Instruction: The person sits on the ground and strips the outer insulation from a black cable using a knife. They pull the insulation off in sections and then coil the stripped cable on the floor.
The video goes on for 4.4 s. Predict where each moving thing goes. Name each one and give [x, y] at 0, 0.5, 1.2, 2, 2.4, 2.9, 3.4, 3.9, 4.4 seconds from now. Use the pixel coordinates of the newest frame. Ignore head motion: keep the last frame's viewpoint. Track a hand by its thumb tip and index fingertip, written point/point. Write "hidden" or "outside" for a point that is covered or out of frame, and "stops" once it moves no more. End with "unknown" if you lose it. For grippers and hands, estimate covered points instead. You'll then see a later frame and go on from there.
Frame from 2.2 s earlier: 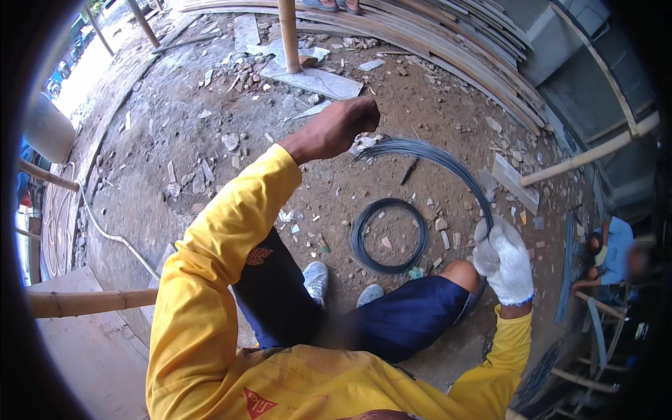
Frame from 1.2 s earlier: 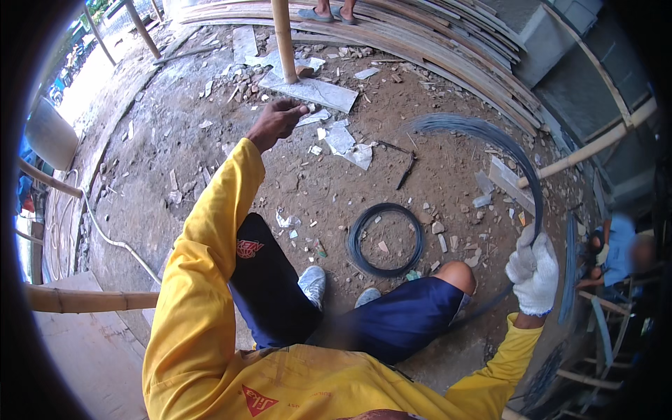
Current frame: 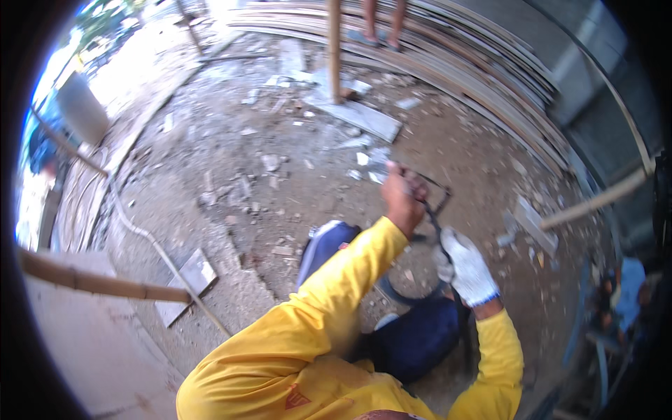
bundle of dark wire strands: [437, 229] [426, 219] [428, 229] [420, 220] [416, 219] [413, 215] [408, 208] [414, 216] [416, 223]
left hand: [389, 162]/[405, 170] [389, 158]/[401, 167] [396, 149]/[408, 165] [372, 141]/[390, 152] [377, 134]/[394, 150] [368, 130]/[384, 144] [355, 122]/[373, 130] [369, 122]/[383, 132] [357, 115]/[370, 122]
right hand: [447, 231]/[443, 245] [432, 210]/[427, 215] [432, 232]/[426, 240] [419, 199]/[416, 211] [417, 198]/[414, 211] [410, 189]/[410, 205] [406, 188]/[404, 206] [399, 180]/[400, 198] [390, 175]/[392, 194]

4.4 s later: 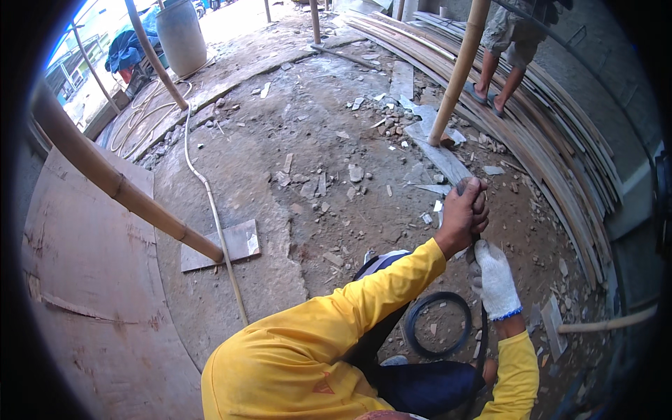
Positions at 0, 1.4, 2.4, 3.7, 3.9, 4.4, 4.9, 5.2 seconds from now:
bundle of dark wire strands: [484, 289] [476, 318] [499, 314] [501, 346] [498, 355] [492, 315] [490, 326] [497, 318]
left hand: [476, 178]/[483, 188] [484, 184]/[488, 197] [492, 201]/[500, 209] [513, 244]/[525, 235] [511, 238]/[517, 238] [506, 215]/[512, 221] [497, 184]/[507, 188] [495, 169]/[503, 174]
right hand: [480, 240]/[474, 257] [475, 265]/[463, 271] [496, 238]/[487, 244] [502, 279]/[494, 278] [499, 272]/[494, 268] [476, 330]/[475, 318] [481, 352]/[473, 349] [487, 361]/[484, 347]

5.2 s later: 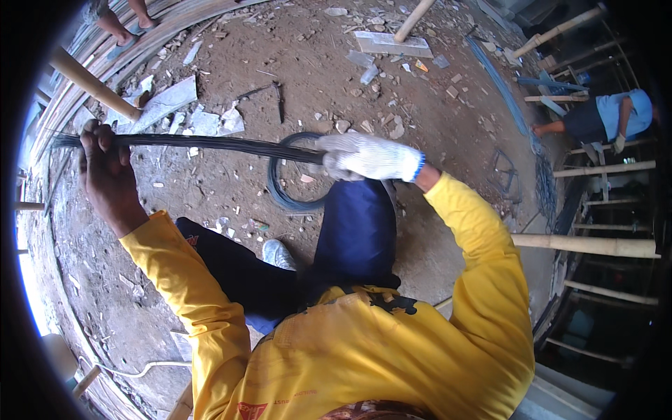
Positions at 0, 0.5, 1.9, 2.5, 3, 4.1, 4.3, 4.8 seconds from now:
bundle of dark wire strands: [257, 148] [236, 156] [220, 163] [275, 215] [257, 214] [273, 209] [287, 206] [245, 218]
left hand: [80, 137]/[94, 117] [49, 180]/[60, 161] unknown
right hand: [330, 164]/[315, 158] [323, 163]/[318, 157] [368, 159]/[360, 150] [382, 174]/[379, 167] [389, 173]/[381, 168] [352, 192]/[329, 157] [376, 190]/[356, 142] [325, 229]/[294, 168]

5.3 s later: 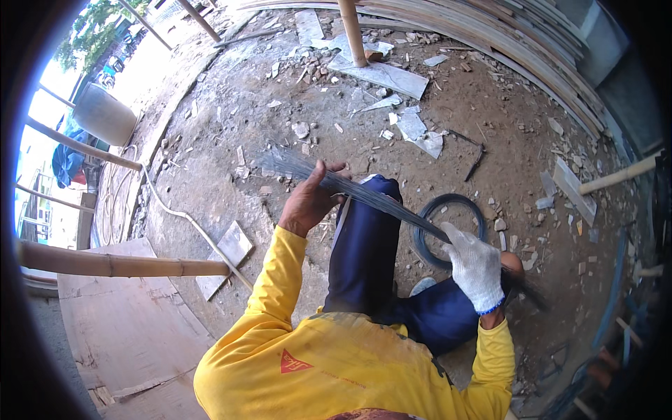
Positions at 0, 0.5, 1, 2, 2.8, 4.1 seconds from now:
bundle of dark wire strands: [399, 212] [419, 226] [457, 237] [435, 236] [522, 30] [502, 59]
left hand: [314, 164]/[332, 177] [335, 187]/[345, 164] [321, 192]/[321, 184] [306, 189]/[297, 184] [435, 96]/[446, 107] [491, 180]/[487, 168]
right hand: [447, 250]/[447, 226] [452, 251]/[450, 228] [491, 263]/[500, 253] [531, 288]/[528, 286] [546, 174]/[537, 166] [476, 185]/[478, 181]

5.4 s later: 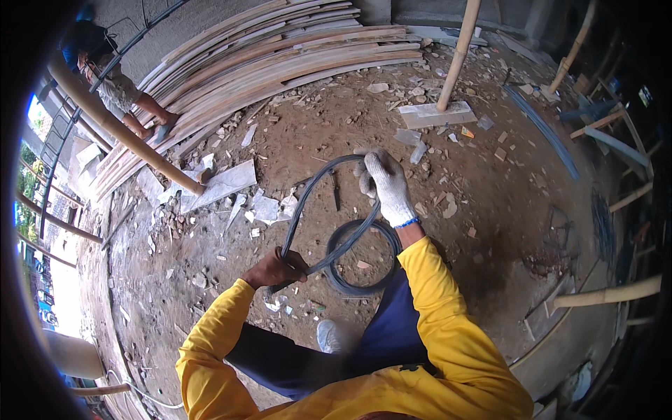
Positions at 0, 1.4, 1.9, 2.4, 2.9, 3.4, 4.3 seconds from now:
bundle of dark wire strands: [368, 159] [375, 174] [382, 179] [378, 171] [312, 95] [222, 89] [177, 90]
left hand: [303, 280]/[305, 272] [299, 286]/[299, 280] [299, 283]/[299, 276] [294, 276]/[294, 270] [308, 250]/[305, 245] [293, 210]/[294, 209] [273, 198]/[275, 199]
right hand: [372, 155]/[361, 159] [381, 157]/[373, 147] [384, 149]/[377, 145] [368, 160]/[364, 146] [337, 178]/[327, 169] [295, 227]/[290, 207] [296, 225]/[289, 234]

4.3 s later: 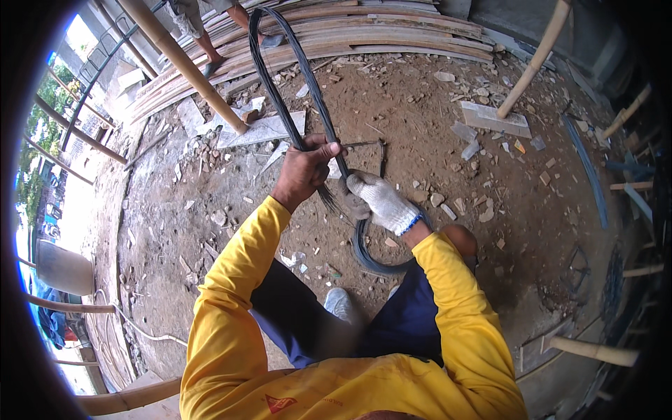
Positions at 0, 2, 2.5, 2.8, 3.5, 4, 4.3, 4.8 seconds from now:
bundle of dark wire strands: [260, 10] [161, 9] [186, 38] [184, 59] [282, 12] outside outside [431, 39]
left hand: [336, 144]/[336, 146] [304, 96]/[302, 93] [300, 102]/[302, 103] [285, 102]/[290, 103] [351, 127]/[352, 129] [360, 132]/[359, 131] [361, 152]/[359, 149] [379, 188]/[377, 176]
right hand: [349, 179]/[339, 187] [324, 156]/[323, 149] [328, 168]/[326, 159] [324, 181]/[329, 163] [352, 155]/[353, 136] [355, 159]/[353, 139] [382, 133]/[390, 118] [401, 129]/[401, 112]

